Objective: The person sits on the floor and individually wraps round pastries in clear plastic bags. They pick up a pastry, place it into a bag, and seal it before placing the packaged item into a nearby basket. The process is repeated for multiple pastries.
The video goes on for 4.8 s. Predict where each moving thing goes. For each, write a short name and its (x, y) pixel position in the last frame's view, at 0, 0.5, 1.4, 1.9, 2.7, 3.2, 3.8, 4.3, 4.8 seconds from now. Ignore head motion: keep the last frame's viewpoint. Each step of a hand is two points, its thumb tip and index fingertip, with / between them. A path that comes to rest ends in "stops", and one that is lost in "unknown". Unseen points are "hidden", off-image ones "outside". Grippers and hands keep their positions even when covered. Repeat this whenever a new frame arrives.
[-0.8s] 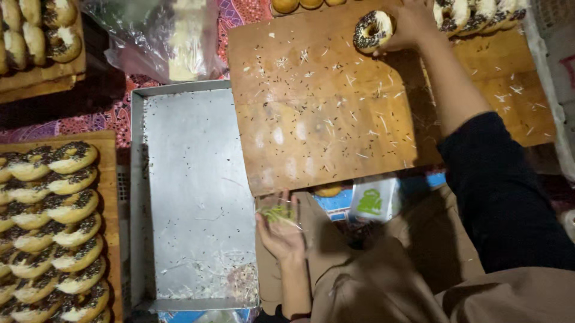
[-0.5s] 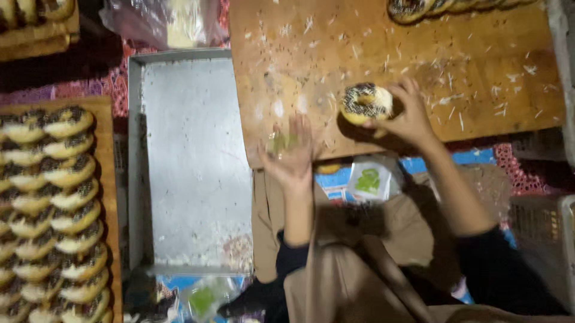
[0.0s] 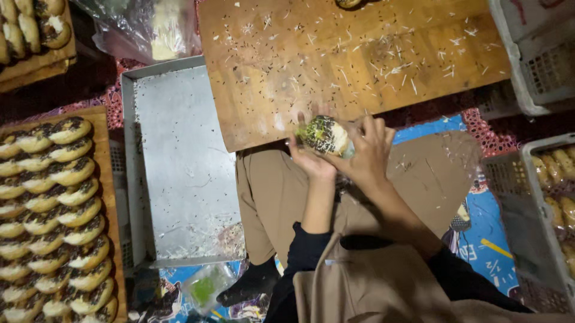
ring donut with chocolate sprinkles and white topping: (325, 136) (310, 133) (325, 145) (335, 153) (291, 196) (308, 147) (312, 150) (307, 150) (307, 150)
clear plastic bag with green logo: (314, 135) (314, 136) (352, 170) (337, 156) (291, 196) (308, 147) (312, 150) (307, 150) (307, 150)
ring donut with chocolate sprinkles and white topping: (349, 3) (349, 3) (349, 3) (349, 3) (349, 3) (349, 3) (349, 3) (349, 3) outside
clear plastic bag with green logo: (347, 158) (347, 158) (347, 158) (347, 158) (347, 158) (347, 158) (347, 157) (389, 108) (243, 135)
left hand: (289, 131)/(299, 111) (331, 144)/(336, 117) (354, 177)/(350, 172) (332, 173)/(333, 161) (274, 200)/(273, 207) (302, 148)/(300, 135) (329, 159)/(304, 144) (383, 151)/(374, 118) (220, 130)/(229, 122)
right hand: (328, 156)/(341, 121) (349, 146)/(350, 127) (360, 176)/(358, 167) (348, 172)/(349, 162) (306, 198)/(312, 201) (350, 149)/(350, 145) (356, 154)/(355, 155) (366, 135)/(363, 110) (357, 9)/outside

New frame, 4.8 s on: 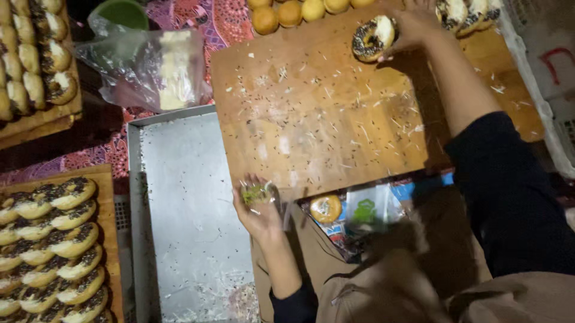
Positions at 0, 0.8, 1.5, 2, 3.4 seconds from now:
ring donut with chocolate sprinkles and white topping: (374, 39) (350, 212) (396, 257) (445, 298) (330, 222)
clear plastic bag with green logo: (258, 195) (330, 186) (375, 226) (405, 249) (325, 216)
left hand: (234, 193)/(243, 183) (293, 191)/(301, 167) (344, 216)/(335, 197) (398, 267)/(390, 263) (307, 219)/(302, 224)
right hand: (375, 63)/outside (343, 215)/(364, 185) (375, 244)/(374, 233) (406, 268)/(405, 255) (356, 206)/(367, 193)

